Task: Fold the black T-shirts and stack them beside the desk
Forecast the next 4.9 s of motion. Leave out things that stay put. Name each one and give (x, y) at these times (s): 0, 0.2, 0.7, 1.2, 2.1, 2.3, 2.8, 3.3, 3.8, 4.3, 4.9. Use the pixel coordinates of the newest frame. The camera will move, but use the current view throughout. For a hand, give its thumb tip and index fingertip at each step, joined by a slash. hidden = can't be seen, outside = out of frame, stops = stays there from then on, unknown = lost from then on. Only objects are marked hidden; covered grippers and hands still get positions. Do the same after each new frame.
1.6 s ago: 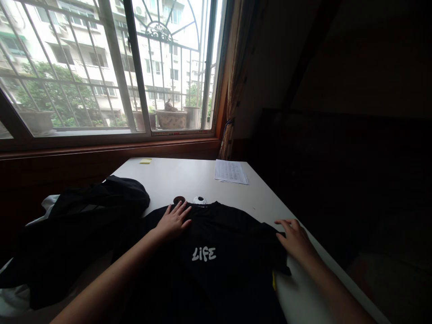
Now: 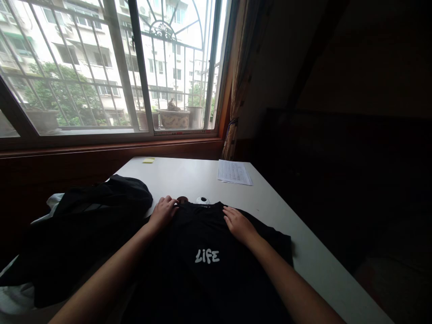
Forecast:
left hand: (177, 207)/(179, 204) (176, 205)/(176, 206) (170, 204)/(172, 199) (172, 231)/(174, 216) (162, 210)/(159, 213) (161, 208)/(159, 211) (159, 212)/(159, 211) (153, 209)/(156, 209) (181, 221)/(182, 207) (171, 218)/(174, 206) (177, 219)/(183, 206)

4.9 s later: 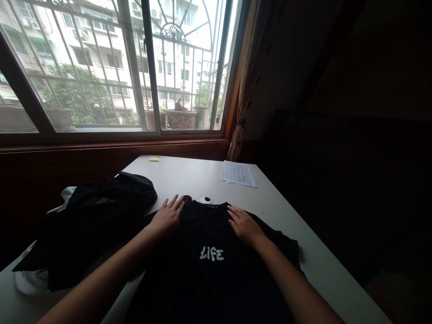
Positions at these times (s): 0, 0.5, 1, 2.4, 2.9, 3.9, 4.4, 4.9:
left hand: (180, 217)/(186, 204) (199, 214)/(200, 202) (202, 214)/(204, 206) (211, 219)/(209, 206) (209, 218)/(210, 207) (245, 229)/(242, 214) (257, 234)/(255, 220) (256, 230)/(252, 215)
right hand: (229, 221)/(226, 210) (223, 216)/(222, 206) (217, 216)/(215, 206) (260, 226)/(257, 217) (285, 243)/(289, 244) (287, 260)/(289, 245) (288, 239)/(287, 232) (293, 246)/(287, 237)

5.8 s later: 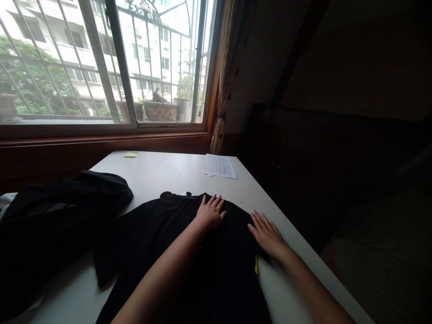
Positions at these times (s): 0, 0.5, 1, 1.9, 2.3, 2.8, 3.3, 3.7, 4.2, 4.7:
black T-shirt with white "Life" print: (186, 258) (188, 260) (189, 261) (190, 259) (190, 257) (190, 257) (190, 252) (188, 245) stops
right hand: (251, 225)/(251, 214) (257, 224)/(256, 213) (261, 220)/(265, 225) (206, 209)/(204, 202) (209, 207)/(209, 200) (210, 207)/(208, 200) (208, 203)/(205, 196) (204, 198)/(203, 191) stops

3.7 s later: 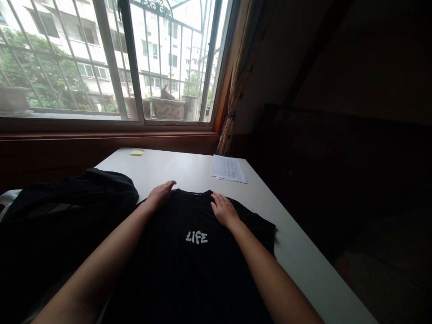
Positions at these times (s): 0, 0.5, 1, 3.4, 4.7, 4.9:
black T-shirt with white "Life" print: (195, 254) (195, 250) (195, 253) (212, 279) (215, 288) (216, 287)
left hand: (175, 190)/(177, 185) (168, 188)/(171, 179) (142, 235)/(146, 216) (111, 262)/(114, 238) (172, 279)/(187, 255) outside

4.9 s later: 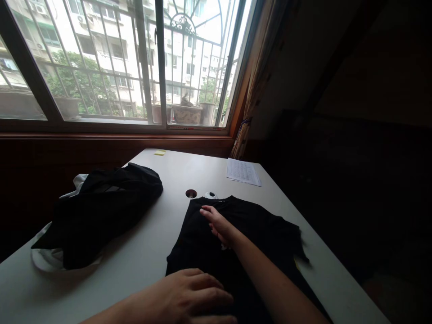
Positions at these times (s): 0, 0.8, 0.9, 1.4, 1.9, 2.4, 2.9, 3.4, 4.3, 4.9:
left hand: (215, 322)/(238, 315) (169, 266)/(177, 252) (167, 266)/(177, 254) (166, 262)/(174, 260) (161, 267)/(172, 265) (172, 279)/(188, 260) (172, 294)/(192, 267) (174, 301)/(192, 293) (174, 287)/(191, 276) (159, 274)/(170, 270)
right hand: (200, 215)/(202, 208) (198, 215)/(199, 204) (198, 214)/(199, 202) (191, 206)/(191, 197) (183, 203)/(182, 195) (179, 203)/(178, 196) (179, 221)/(175, 207) (182, 207)/(180, 196) (198, 253)/(192, 229) (190, 252)/(188, 227)

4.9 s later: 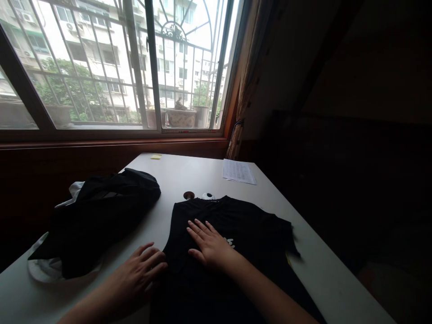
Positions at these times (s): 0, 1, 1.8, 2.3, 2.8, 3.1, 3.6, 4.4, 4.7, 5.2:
black T-shirt with white "Life" print: (223, 257) (218, 263) (204, 255) (204, 254) stops
left hand: (159, 276)/(170, 271) (173, 210)/(173, 202) (167, 199)/(172, 194) (180, 199)/(185, 195) (231, 217)/(232, 207) (222, 206)/(222, 197) (220, 195)/(216, 189) (228, 203)/(233, 202) (238, 218)/(240, 207) (246, 231)/(251, 219)
right hand: (189, 252)/(186, 228) (175, 287)/(168, 258) (137, 293)/(139, 256) (230, 227)/(226, 214) (252, 227)/(250, 216) (256, 228)/(255, 216) (256, 227)/(255, 216) (266, 225)/(264, 218) (274, 226)/(277, 226) (281, 218)/(287, 214)

